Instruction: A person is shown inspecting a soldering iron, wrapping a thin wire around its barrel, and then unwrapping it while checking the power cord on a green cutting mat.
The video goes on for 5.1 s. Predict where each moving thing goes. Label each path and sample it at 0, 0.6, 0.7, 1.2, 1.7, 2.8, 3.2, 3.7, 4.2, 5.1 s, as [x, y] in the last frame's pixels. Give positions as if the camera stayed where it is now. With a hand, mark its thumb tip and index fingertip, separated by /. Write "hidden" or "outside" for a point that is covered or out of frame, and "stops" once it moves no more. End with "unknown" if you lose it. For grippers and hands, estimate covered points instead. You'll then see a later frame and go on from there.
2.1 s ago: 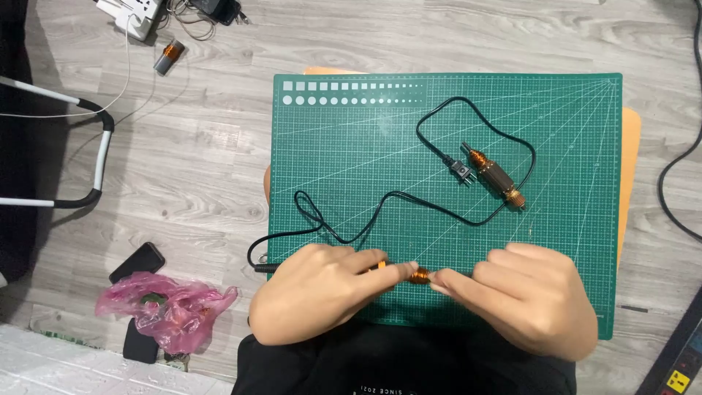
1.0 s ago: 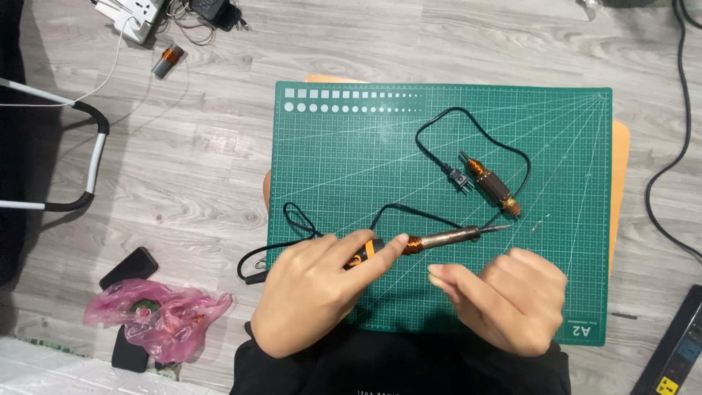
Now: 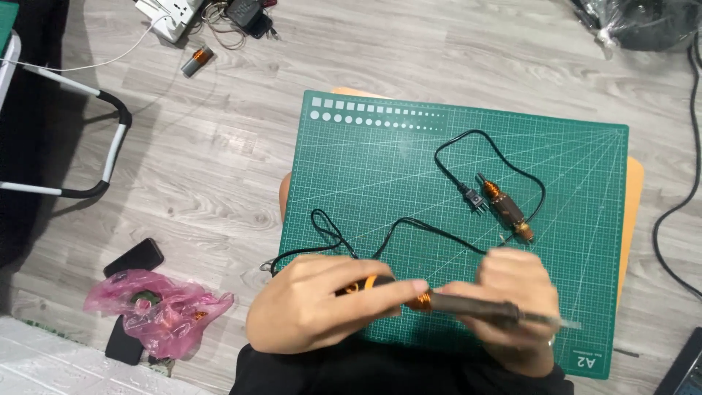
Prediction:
black and orange soldering iron: [375, 285] [399, 269] [399, 246] [408, 249] [416, 297] [411, 289] [408, 230] [427, 282] [430, 292] [432, 265]
thin coiled copper wire: [420, 300] [435, 269] [433, 239] [434, 242] [447, 302] [442, 292] [437, 217] [454, 266] [462, 286] [467, 268]
left hand: [389, 308]/[414, 286] [396, 282]/[411, 263] [403, 253]/[419, 223] [415, 271]/[440, 234] [415, 304]/[417, 284] [410, 305]/[431, 243] [416, 242]/[423, 204] [437, 301]/[462, 255] [440, 314]/[455, 277] [435, 280]/[454, 251]
right hand: [437, 293]/[436, 292] [456, 276]/[460, 268] [458, 263]/[465, 260] [450, 266]/[458, 254] [453, 283]/[455, 276] [449, 238]/[449, 235] [460, 259]/[457, 261] [467, 256]/[470, 249] [477, 253]/[487, 245] [479, 287]/[491, 288]

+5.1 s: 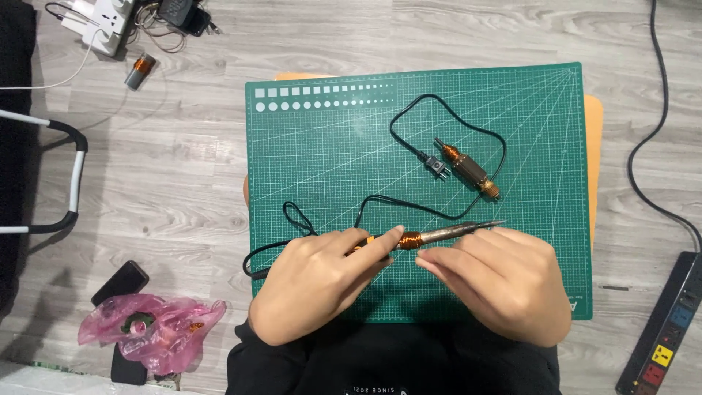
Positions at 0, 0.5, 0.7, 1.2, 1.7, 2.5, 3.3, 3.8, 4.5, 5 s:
black and orange soldering iron: [375, 244] [362, 247] [368, 265] [360, 270] [355, 262] [383, 296] [375, 269] [371, 277] [374, 293] [392, 292]
thin coiled copper wire: [409, 240] [401, 241] [401, 253] [394, 263] [389, 250] [421, 298] [406, 263] [407, 273] [407, 289] [426, 290]
left hand: [382, 258]/[394, 226] [379, 265]/[385, 226] [381, 279]/[391, 237] [364, 290]/[387, 262] [365, 278]/[388, 216] [389, 318]/[390, 285] [380, 284]/[376, 260] [379, 303]/[386, 265] [377, 314]/[393, 284] [398, 305]/[400, 281]
right hand: [423, 257]/[433, 256] [417, 261]/[427, 259] [424, 269]/[426, 253] [416, 254]/[412, 247] [424, 277]/[424, 275] [435, 273]/[430, 265] [413, 285]/[424, 279] [424, 292]/[430, 293] [428, 282]/[431, 276] [435, 288]/[434, 281]

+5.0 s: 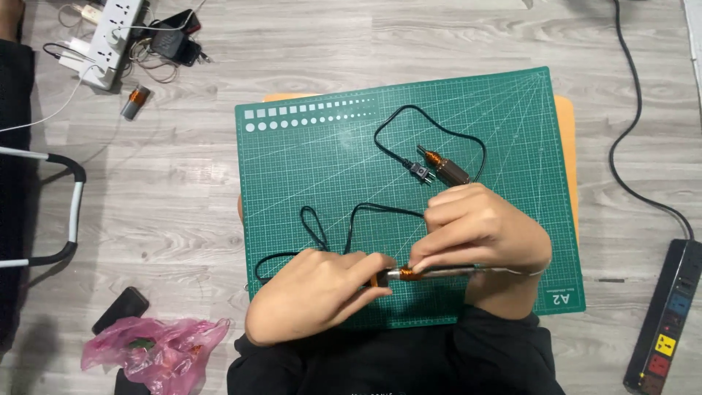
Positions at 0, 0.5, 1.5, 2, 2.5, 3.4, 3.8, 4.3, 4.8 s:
black and orange soldering iron: [378, 278] [366, 254] [372, 293] [356, 207] [345, 214] [376, 319] [360, 229] [379, 282] [356, 222]
thin coiled copper wire: [409, 273] [396, 240] [406, 293] [376, 194] [362, 200] [409, 324] [382, 217] [411, 278] [378, 207]
left hand: [384, 290]/[386, 267] [376, 262]/[371, 231] [380, 312]/[376, 279] [357, 217]/[354, 196] [343, 223]/[342, 200] [378, 331]/[390, 313] [363, 240]/[356, 225] [383, 297]/[396, 273] [362, 231]/[368, 208]
right hand: [417, 270]/[416, 264] [423, 257]/[419, 252] [415, 275]/[415, 269] [393, 193]/[396, 193] [386, 204]/[390, 204] [404, 302]/[413, 289] [401, 246]/[411, 246] [415, 244]/[417, 242] [412, 253]/[412, 258]

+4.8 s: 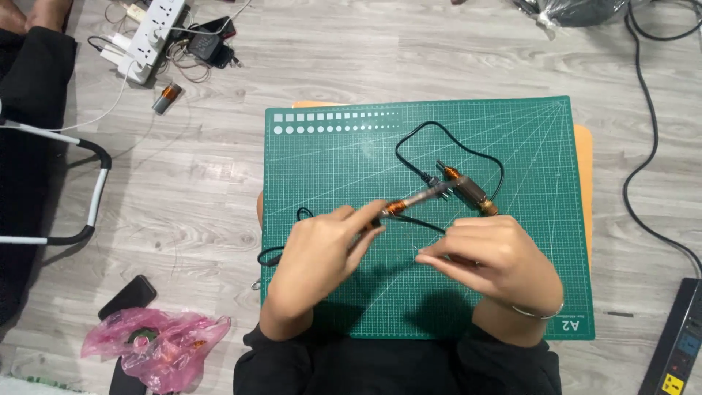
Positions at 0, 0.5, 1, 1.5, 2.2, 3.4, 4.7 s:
black and orange soldering iron: [372, 221] [390, 294] [386, 275] [365, 245] [381, 235] [383, 226] [374, 251]
thin coiled copper wire: [395, 207] [422, 301] [413, 274] [393, 230] [407, 224] [405, 217] [399, 241]
left hand: [377, 230]/[384, 208] [388, 309]/[421, 294] [382, 283]/[388, 267] [379, 259]/[389, 213] [379, 246]/[400, 208] [382, 236]/[396, 210] [398, 263]/[400, 221]
right hand: [427, 253]/[426, 258] [443, 253]/[447, 251] [440, 257]/[446, 255] [427, 271]/[438, 271] [434, 271]/[443, 270] [420, 222]/[420, 227] [402, 260]/[415, 254]

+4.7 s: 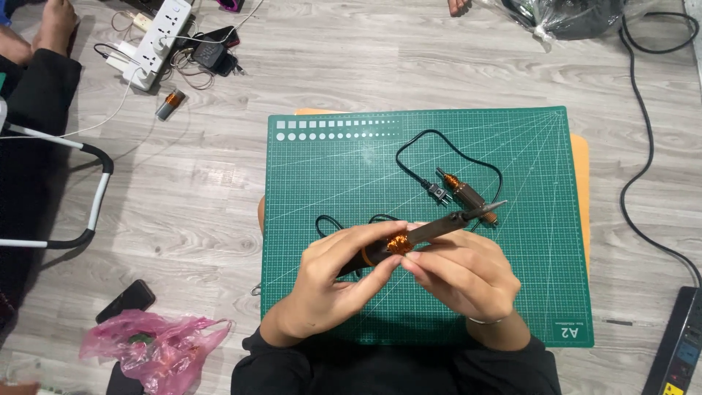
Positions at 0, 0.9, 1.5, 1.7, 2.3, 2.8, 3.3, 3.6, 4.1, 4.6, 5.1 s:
black and orange soldering iron: [375, 252] [401, 257] [415, 261] [412, 265] [414, 267] [410, 263] [418, 250] [430, 263] [443, 253] [446, 253] [450, 260]
thin coiled copper wire: [399, 244] [408, 248] [420, 249] [416, 248] [419, 258] [405, 256] [395, 244] [404, 256] [407, 265] [418, 282] [424, 285]
left hand: [398, 265]/[400, 223] [409, 254]/[422, 233] [414, 251]/[442, 243] [412, 251]/[435, 243] [415, 267]/[435, 244] [398, 260]/[419, 249] [385, 248]/[406, 230] [402, 264]/[415, 245] [413, 278]/[410, 254] [423, 291]/[423, 274] [424, 310]/[429, 280]
right hand: [402, 263]/[415, 256] [418, 263]/[428, 256] [424, 265]/[440, 264] [424, 256]/[436, 257] [429, 274]/[442, 270] [451, 263]/[451, 244] [421, 268]/[416, 246] [431, 284]/[438, 253] [446, 264]/[471, 255] [434, 293]/[444, 286] [432, 300]/[440, 290]

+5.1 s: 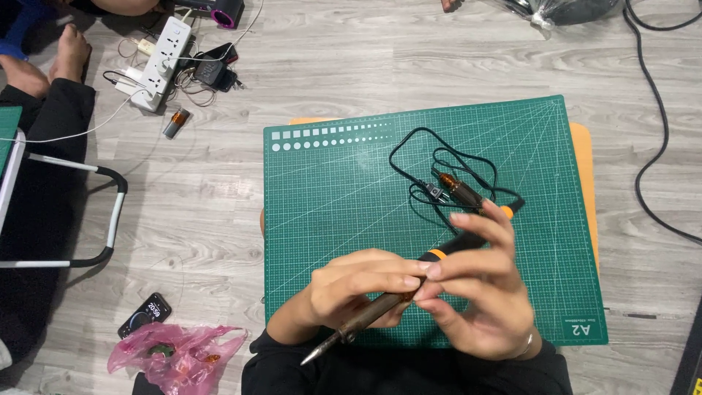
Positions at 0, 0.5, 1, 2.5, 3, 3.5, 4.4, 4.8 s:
black and orange soldering iron: [432, 261] [432, 262] [416, 284] [415, 291] [418, 289] [418, 289] [421, 274] [420, 249]
thin coiled copper wire: [408, 287] [405, 290] [381, 290] hidden hidden hidden [387, 284] [400, 282]
left hand: [411, 312]/[410, 282] [407, 318]/[411, 279] [391, 304]/[392, 287] [396, 309]/[407, 293] [399, 325]/[409, 297] [400, 323]/[408, 299] [391, 299]/[386, 272] [403, 295]/[396, 273]
right hand: [417, 302]/[423, 291] [419, 296]/[427, 285] [422, 302]/[410, 270] [406, 309]/[410, 282] [408, 315]/[412, 282] [410, 315]/[408, 287] [425, 294]/[436, 258] [409, 296]/[421, 274]

